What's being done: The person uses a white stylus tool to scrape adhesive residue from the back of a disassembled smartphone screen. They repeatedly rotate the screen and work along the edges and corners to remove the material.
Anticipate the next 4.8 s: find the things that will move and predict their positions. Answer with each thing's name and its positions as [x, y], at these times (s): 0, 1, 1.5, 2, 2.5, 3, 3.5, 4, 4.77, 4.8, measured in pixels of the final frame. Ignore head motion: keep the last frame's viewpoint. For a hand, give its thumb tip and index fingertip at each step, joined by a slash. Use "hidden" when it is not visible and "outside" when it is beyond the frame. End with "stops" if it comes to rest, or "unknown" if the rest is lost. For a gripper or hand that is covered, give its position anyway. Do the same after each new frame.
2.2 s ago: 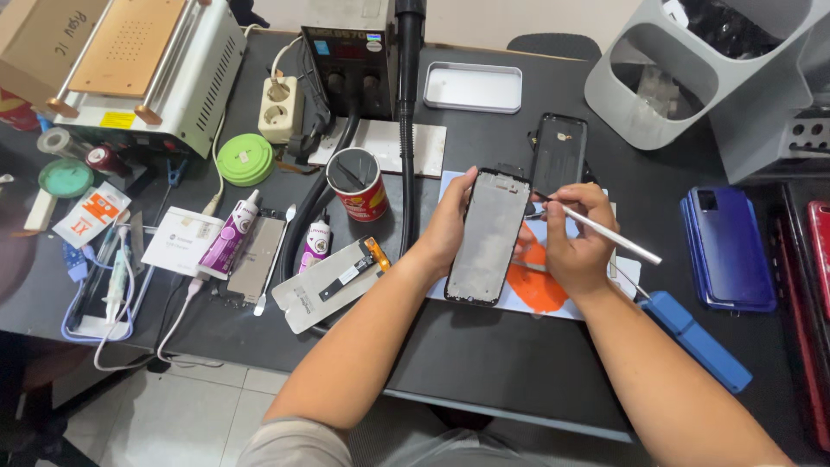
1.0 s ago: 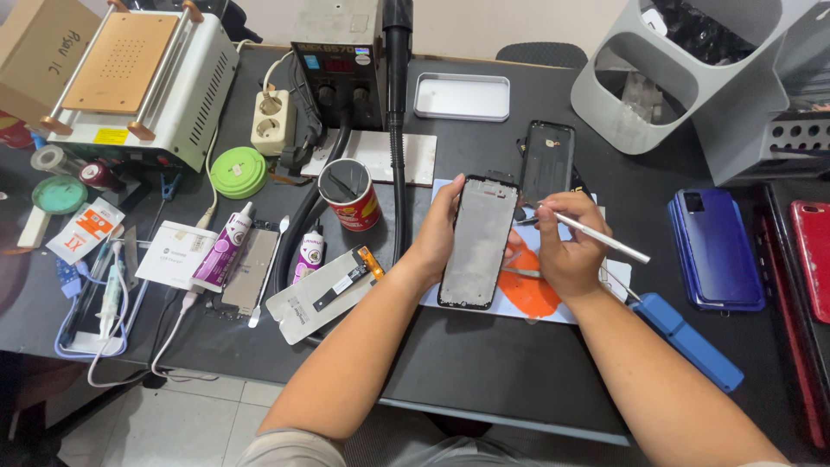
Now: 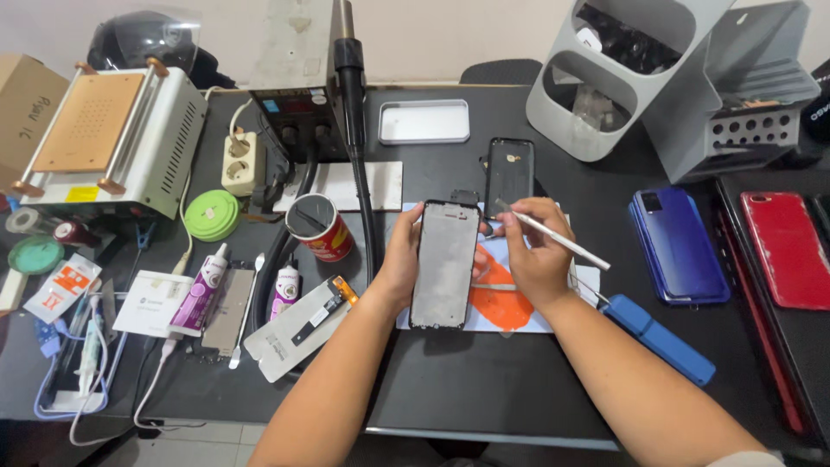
smartphone screen frame with grey metal plate: [445, 265] [458, 278] [456, 279] [455, 282] [451, 284] [451, 285] [452, 285] [451, 291] stops
white stylus scraping tool: [554, 235] [526, 262] [523, 266] [523, 269] [525, 268] [525, 266] [527, 270] [527, 269] [535, 262] [535, 262]
left hand: [423, 203]/[484, 227] [455, 218]/[495, 248] [453, 220]/[491, 246] [454, 219]/[494, 254] [454, 221]/[493, 257] [454, 223]/[492, 259] [454, 222]/[494, 252] [455, 227]/[494, 259] stops
right hand: [507, 218]/[515, 208] [486, 240]/[499, 233] [483, 243]/[494, 238] [481, 243]/[493, 238] [484, 246]/[491, 240] stops

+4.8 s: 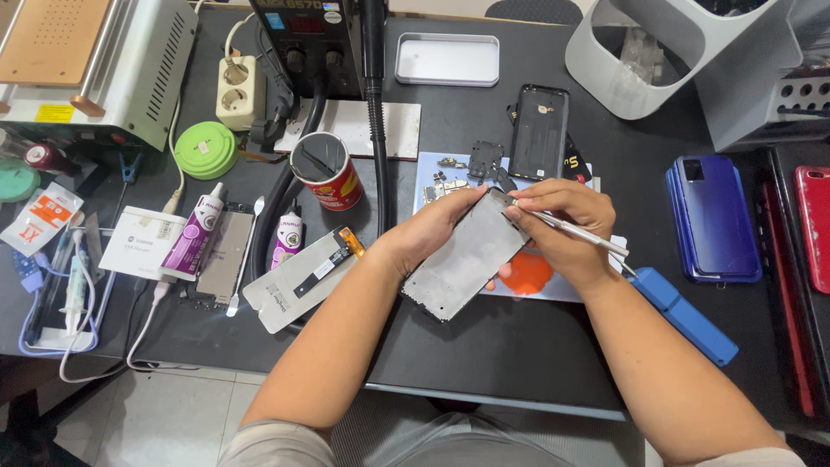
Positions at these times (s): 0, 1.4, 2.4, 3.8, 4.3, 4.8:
smartphone screen frame with grey metal plate: [468, 254] [472, 252] [477, 250] [466, 265] [467, 269] [494, 167]
white stylus scraping tool: [567, 227] [562, 236] [587, 235] [524, 242] [540, 243] [617, 185]
left hand: [480, 186]/[518, 221] [478, 179]/[520, 210] [482, 184]/[528, 224] [487, 198]/[514, 239] [490, 180]/[521, 237] [377, 149]/[511, 164]
right hand: [511, 212]/[522, 206] [513, 208]/[526, 202] [574, 185]/[560, 170] [515, 209]/[519, 203] [502, 216]/[508, 207] [568, 166]/[564, 170]

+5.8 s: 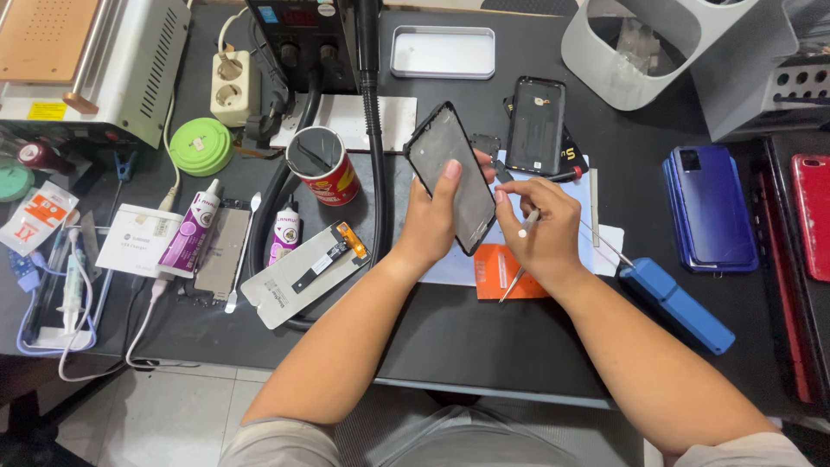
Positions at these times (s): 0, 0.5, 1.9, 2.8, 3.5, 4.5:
smartphone screen frame with grey metal plate: [453, 178] [448, 177] [421, 170] [411, 167] [414, 172] [416, 179]
white stylus scraping tool: [530, 221] [526, 225] [555, 220] [589, 206] [555, 237] [546, 244]
left hand: [453, 162]/[480, 160] [437, 154]/[477, 160] [373, 135]/[449, 143] [358, 145]/[436, 139] [351, 157]/[437, 142] [363, 172]/[437, 148]
right hand: [497, 196]/[503, 189] [494, 197]/[502, 197] [534, 195]/[528, 216] [570, 183]/[537, 197] [501, 210]/[510, 204] [500, 209]/[511, 208]

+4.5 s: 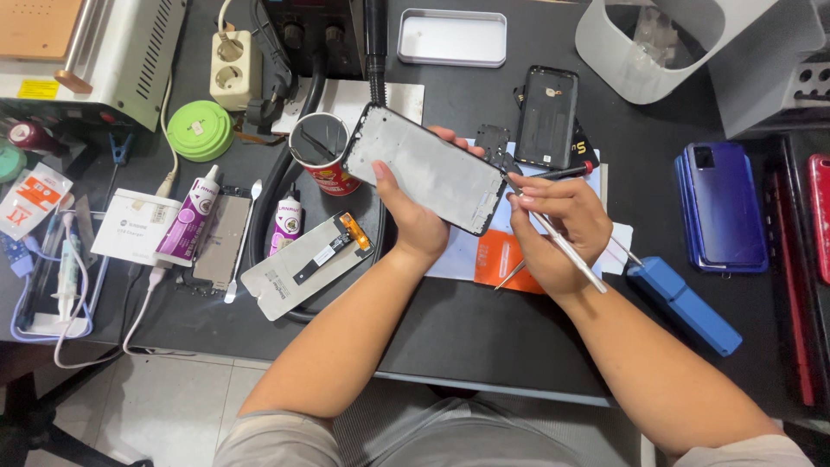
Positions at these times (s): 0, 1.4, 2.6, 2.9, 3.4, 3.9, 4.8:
smartphone screen frame with grey metal plate: [425, 169] [424, 163] [419, 169] [421, 172] [428, 178] [481, 179] [510, 218]
white stylus scraping tool: [559, 240] [550, 243] [528, 248] [534, 251] [584, 228] [614, 211] [644, 203]
left hand: [370, 160]/[447, 137] [356, 145]/[446, 130] [356, 162]/[440, 137] [361, 184]/[444, 142] [383, 214]/[447, 143] [510, 196]/[492, 129] [492, 157]/[551, 187]
right hand: [512, 203]/[524, 202] [505, 204]/[515, 204] [495, 206]/[502, 205] [498, 206]/[503, 205] [533, 186]/[536, 182] [550, 178]/[574, 188] [665, 157]/[611, 139]

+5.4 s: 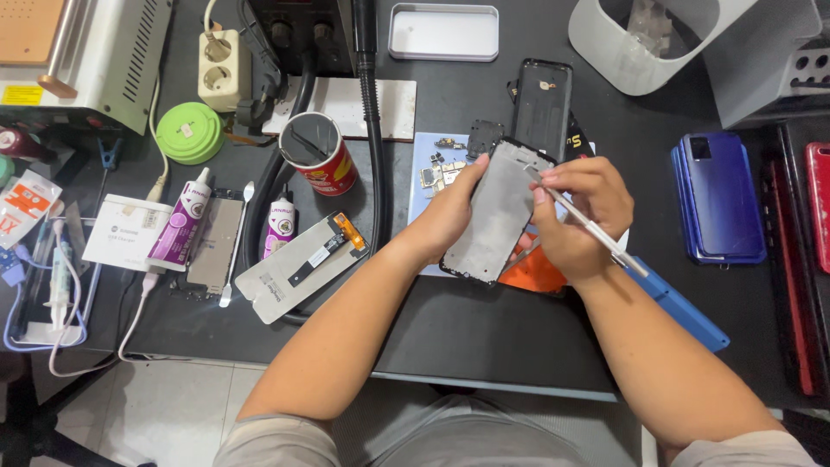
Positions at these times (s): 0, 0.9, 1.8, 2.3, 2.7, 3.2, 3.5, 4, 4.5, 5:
smartphone screen frame with grey metal plate: [498, 211] [494, 216] [501, 237] [499, 235] [501, 234] [501, 232] [501, 231] [495, 233] [492, 238] [487, 243]
white stylus scraping tool: [587, 224] [595, 222] [588, 204] [593, 207] [598, 202] [597, 199] [595, 197] [598, 191] [600, 182] [604, 179]
left hand: [483, 156]/[535, 187] [481, 156]/[538, 187] [495, 178]/[546, 212] [493, 179]/[543, 213] [497, 178]/[545, 210] [498, 177]/[545, 210] [496, 177]/[542, 212] [489, 172]/[535, 214] [490, 171]/[532, 227] [489, 192]/[526, 235]

